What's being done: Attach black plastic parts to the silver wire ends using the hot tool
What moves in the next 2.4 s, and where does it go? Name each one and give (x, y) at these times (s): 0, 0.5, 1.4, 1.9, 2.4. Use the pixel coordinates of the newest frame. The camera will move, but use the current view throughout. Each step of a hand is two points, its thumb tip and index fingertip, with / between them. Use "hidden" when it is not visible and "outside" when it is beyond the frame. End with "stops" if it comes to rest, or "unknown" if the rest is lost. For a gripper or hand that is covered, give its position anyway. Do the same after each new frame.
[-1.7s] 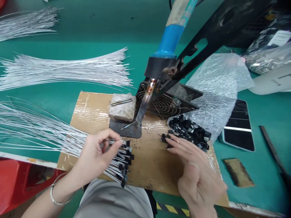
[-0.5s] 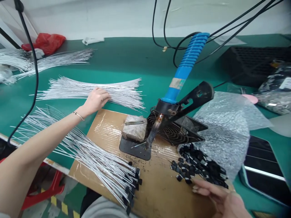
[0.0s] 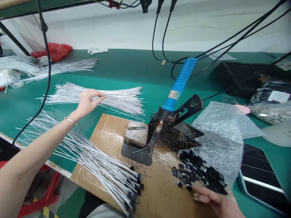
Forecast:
thin solder wire: hidden (171, 214) (188, 214) (187, 212) (174, 213)
pair of silver-white wires: (98, 97) (103, 133) (108, 158) (107, 159) (102, 157)
left hand: (105, 96)/(105, 98) (97, 131)/(103, 134) (107, 154)/(108, 163) (110, 155)/(108, 162) (87, 125)/(89, 119)

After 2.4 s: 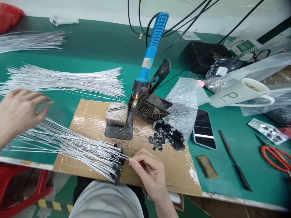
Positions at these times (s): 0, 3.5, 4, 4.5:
pair of silver-white wires: (84, 142) hidden hidden (86, 135)
right hand: (131, 158)/(133, 169) (203, 150)/(200, 149) (201, 151)/(203, 152) (199, 152)/(202, 152)

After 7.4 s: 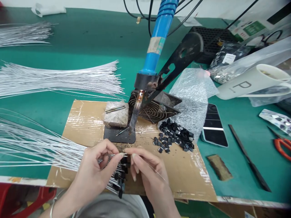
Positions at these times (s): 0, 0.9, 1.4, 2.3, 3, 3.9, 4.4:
right hand: (133, 155)/(124, 153) (131, 156)/(124, 154) (129, 156)/(124, 160) (129, 153)/(123, 151) (130, 152)/(123, 152) (129, 155)/(128, 161) (129, 155)/(126, 160)

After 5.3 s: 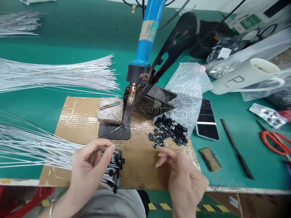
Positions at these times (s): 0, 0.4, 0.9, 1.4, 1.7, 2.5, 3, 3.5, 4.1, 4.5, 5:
thin solder wire: (167, 173) (177, 178) (154, 177) (150, 173) (154, 164) (150, 165) (149, 166) (147, 161) (150, 157) stops
pair of silver-white wires: (57, 148) (55, 150) (55, 149) (57, 148) (57, 147) (60, 145) (59, 141) (60, 130) (60, 127) stops
small black plastic part: (155, 146) (154, 146) (129, 154) (125, 150) (125, 148) (122, 149) (123, 144) (123, 135) (124, 132) stops
left hand: (110, 146)/(112, 148) (112, 146)/(113, 149) (112, 146)/(113, 150) (112, 147)/(114, 152) (115, 148)/(115, 154) (117, 149)/(118, 156) (116, 143)/(117, 149) (117, 135)/(118, 139) (118, 132)/(119, 135) stops
right hand: (178, 153)/(158, 149) (155, 146)/(156, 145) (133, 156)/(130, 154) (129, 152)/(125, 150) (128, 145)/(126, 147) (124, 146)/(122, 147) (143, 145)/(137, 131) (134, 141)/(136, 153) (134, 138)/(137, 150) stops

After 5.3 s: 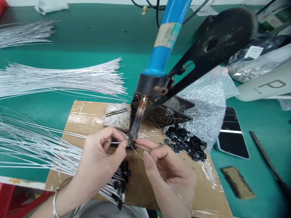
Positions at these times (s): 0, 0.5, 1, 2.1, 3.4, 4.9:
thin solder wire: (164, 177) (165, 178) (164, 178) (161, 181) (159, 180) (158, 180)

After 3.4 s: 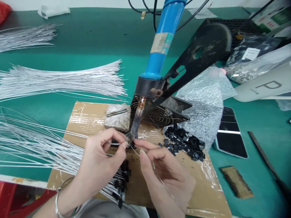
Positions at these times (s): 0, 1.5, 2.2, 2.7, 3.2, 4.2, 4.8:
thin solder wire: (158, 177) (157, 177) (156, 177) (155, 177) (155, 177) (155, 178) (203, 168)
pair of silver-white wires: (65, 132) (65, 131) (64, 131) (64, 131) (63, 131) (64, 133) (58, 147)
small black plastic part: (130, 144) (131, 144) (131, 145) (130, 145) (130, 145) (130, 146) (117, 156)
left hand: (123, 142)/(127, 148) (122, 143)/(125, 148) (122, 143)/(126, 149) (121, 143)/(125, 150) (122, 145)/(126, 151) (122, 145)/(125, 151) (111, 154)/(114, 159)
right hand: (140, 152)/(143, 165) (141, 150)/(142, 164) (140, 151)/(141, 164) (140, 151)/(141, 164) (138, 151)/(140, 164) (139, 150)/(140, 163) (227, 164)/(199, 157)

